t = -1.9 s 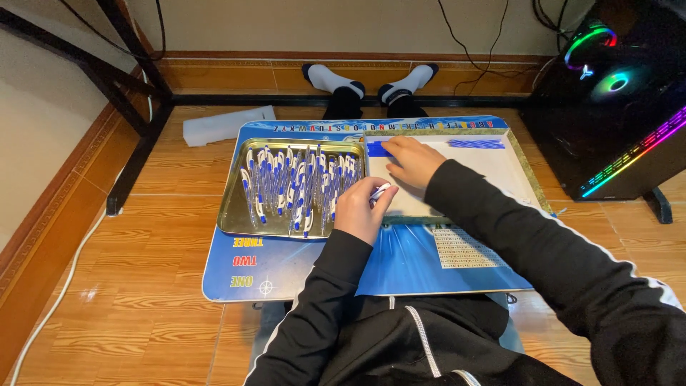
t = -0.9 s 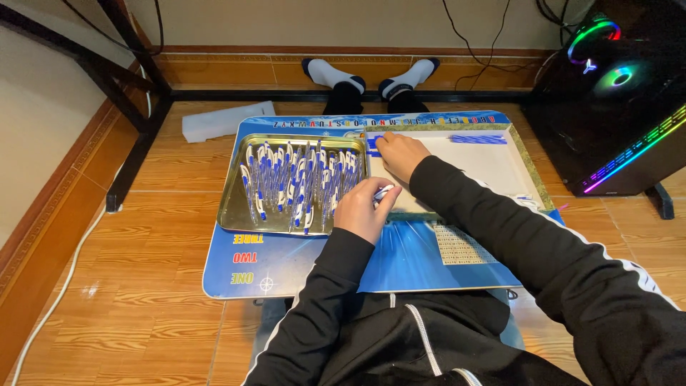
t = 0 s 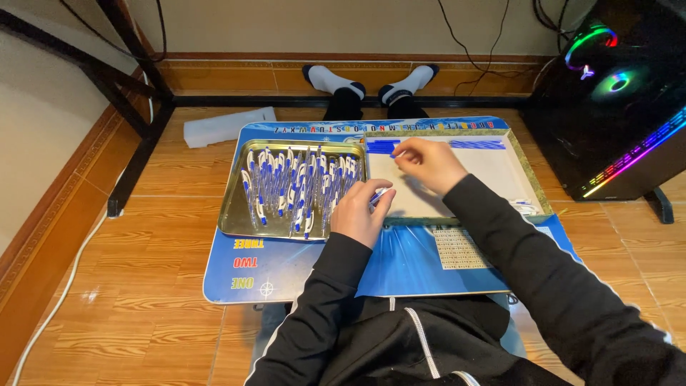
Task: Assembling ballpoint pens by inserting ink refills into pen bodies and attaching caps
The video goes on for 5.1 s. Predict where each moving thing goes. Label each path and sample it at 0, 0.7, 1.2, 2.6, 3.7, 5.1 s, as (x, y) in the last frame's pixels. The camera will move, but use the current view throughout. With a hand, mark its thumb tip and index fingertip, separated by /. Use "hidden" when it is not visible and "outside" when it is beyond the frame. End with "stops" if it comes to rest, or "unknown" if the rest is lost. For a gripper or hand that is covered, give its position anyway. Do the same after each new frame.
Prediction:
clear pen with white clip: (378, 196) (380, 206) (384, 209) (386, 204) (405, 182) (398, 192)
blue pen cap: (398, 154) (418, 178) (420, 183) (401, 192) hidden hidden
left hand: (392, 194)/(388, 187) (400, 199)/(398, 191) (404, 202)/(399, 192) (402, 198)/(400, 192) (403, 190)/(399, 180) (394, 197)/(398, 188)
right hand: (401, 165)/(396, 157) (404, 185)/(399, 182) (406, 190)/(402, 188) (406, 188)/(410, 186) (420, 178)/(422, 169) (431, 174)/(411, 185)

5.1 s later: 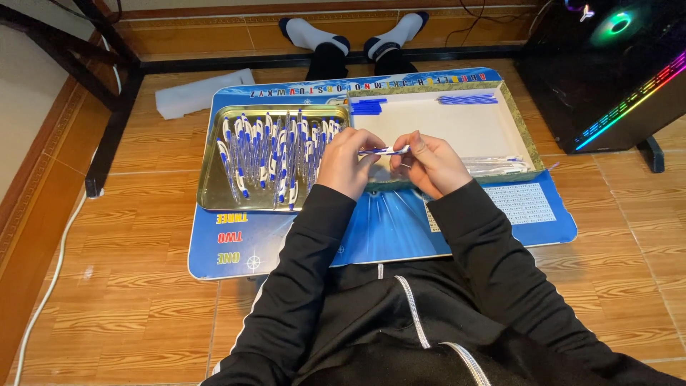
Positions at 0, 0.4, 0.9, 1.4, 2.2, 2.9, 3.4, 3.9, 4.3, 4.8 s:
clear pen with white clip: (382, 152) (379, 137) (293, 108) hidden hidden hidden hidden hidden hidden hidden
clear pen with white clip: hidden hidden hidden hidden hidden (382, 143) (365, 129) stops
left hand: (378, 158)/(381, 148) (377, 145)/(379, 135) (298, 117)/(289, 105) (292, 135)/(286, 124) (356, 169)/(362, 165) (366, 165)/(364, 158) (354, 157)/(360, 153) stops
right hand: (416, 130)/(395, 144) (429, 110)/(392, 129) (419, 112)/(387, 127) (405, 124)/(383, 132) (481, 163)/(478, 160) (402, 128)/(400, 128) (364, 193)/(371, 183) (366, 192)/(366, 182) (365, 174)/(365, 179) (365, 180)/(361, 174)

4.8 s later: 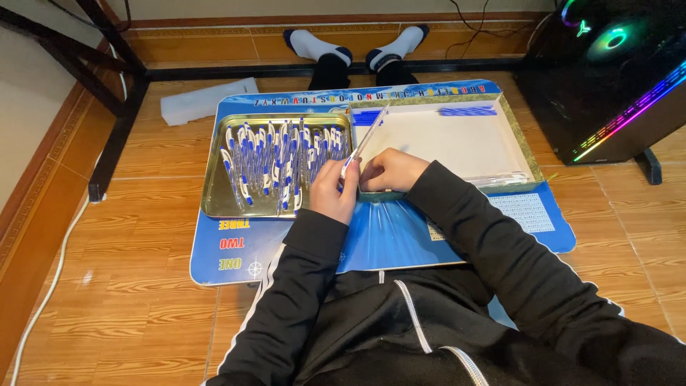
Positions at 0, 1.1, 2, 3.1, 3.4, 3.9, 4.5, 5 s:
clear pen with white clip: (366, 138) (349, 151) (351, 161) hidden hidden hidden hidden hidden
left hand: (356, 164)/(361, 160) (361, 152)/(350, 144) (368, 150)/(372, 145) (369, 155)/(373, 152) (370, 155)/(372, 148) (370, 155)/(373, 151) (373, 156)/(376, 152) (376, 158)/(379, 155)
right hand: (366, 187)/(363, 181) (376, 149)/(375, 145) (380, 142)/(377, 136) (392, 136)/(386, 122) (456, 131)/(457, 114) (456, 133)/(456, 120) (460, 124)/(463, 115) (457, 130)/(460, 132)

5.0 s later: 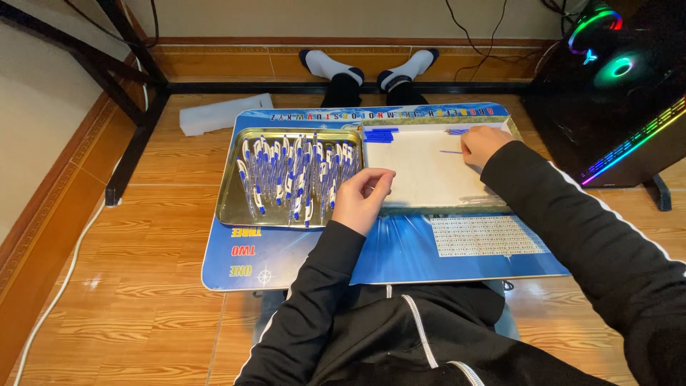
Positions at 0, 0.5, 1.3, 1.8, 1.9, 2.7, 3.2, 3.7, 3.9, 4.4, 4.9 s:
clear pen with white clip: hidden (363, 184) (375, 187) (373, 184) (373, 185) (379, 186) (379, 185) (379, 186) (376, 183) (365, 154) (374, 152)
blue ink refill: (453, 152) (425, 145) (418, 165) hidden hidden hidden hidden hidden hidden hidden hidden
blue pen cap: hidden hidden hidden hidden hidden hidden hidden (392, 153) (408, 133) (418, 130) (419, 138)
left hand: (390, 177)/(393, 174) (379, 172)/(381, 169) (391, 180)/(391, 175) (389, 176)/(388, 172) (390, 179)/(389, 174) (397, 185)/(388, 179) (396, 183)/(388, 179) (395, 183)/(388, 177) (394, 183)/(385, 175) (384, 149)/(380, 142) (393, 148)/(393, 140)
right hand: (467, 152)/(470, 154) (440, 150)/(438, 146) (425, 158)/(421, 153) (403, 169)/(386, 140) (390, 158)/(385, 143) (381, 151)/(375, 143) (382, 144)/(385, 141) (395, 163)/(403, 158) (405, 148)/(412, 141) (425, 139)/(411, 130) (404, 140)/(399, 140)

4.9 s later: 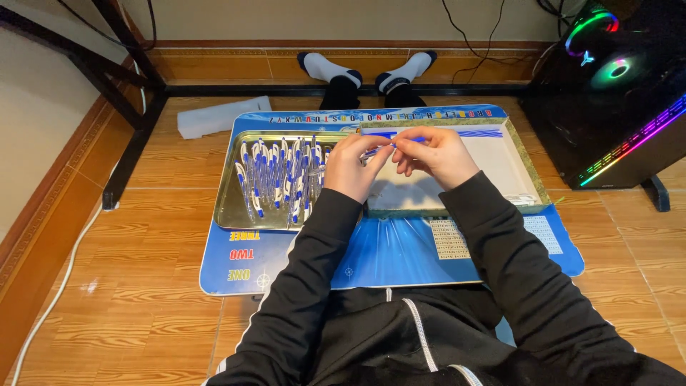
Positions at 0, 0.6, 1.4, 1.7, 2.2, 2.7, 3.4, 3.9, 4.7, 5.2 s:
clear pen with white clip: (371, 153) (369, 154) (367, 155) (370, 155) (371, 154) (382, 154) (355, 139) (278, 132) hidden hidden
blue pen cap: (415, 139) (403, 136) (394, 138) hidden hidden hidden hidden hidden hidden hidden
left hand: (390, 149)/(389, 141) (387, 147)/(387, 142) (384, 149)/(382, 142) (387, 150)/(383, 142) (384, 156)/(376, 145) (389, 157)/(388, 147) (362, 144)/(362, 136) (280, 133)/(270, 136) (303, 157)/(295, 165) (361, 174)/(356, 180)
right hand: (400, 141)/(395, 141) (404, 133)/(400, 131) (408, 126)/(411, 119) (391, 143)/(393, 140) (395, 145)/(389, 147) (408, 135)/(394, 142) (407, 148)/(396, 150) (406, 150)/(394, 153) (473, 200)/(473, 195) (472, 190)/(473, 188)

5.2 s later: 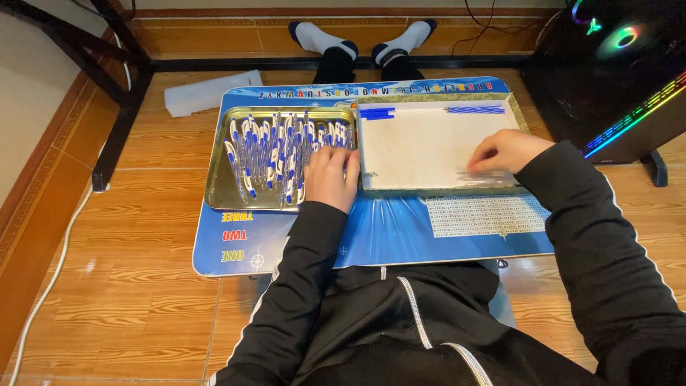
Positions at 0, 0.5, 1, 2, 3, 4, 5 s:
clear pen with white clip: hidden (415, 124) (367, 143) (365, 152) (333, 142) (364, 139) (353, 137)
left hand: (356, 154)/(352, 160) (387, 160)/(383, 144) (338, 138)/(346, 133) (338, 141)/(349, 143) (336, 137)/(337, 128) (382, 136)/(381, 127) (368, 129)/(371, 124)
right hand: (473, 170)/(473, 168) (444, 105)/(442, 100) (386, 160)/(384, 148) (370, 176)/(372, 176) (373, 166)/(369, 167) (385, 123)/(387, 134) (437, 131)/(457, 115)

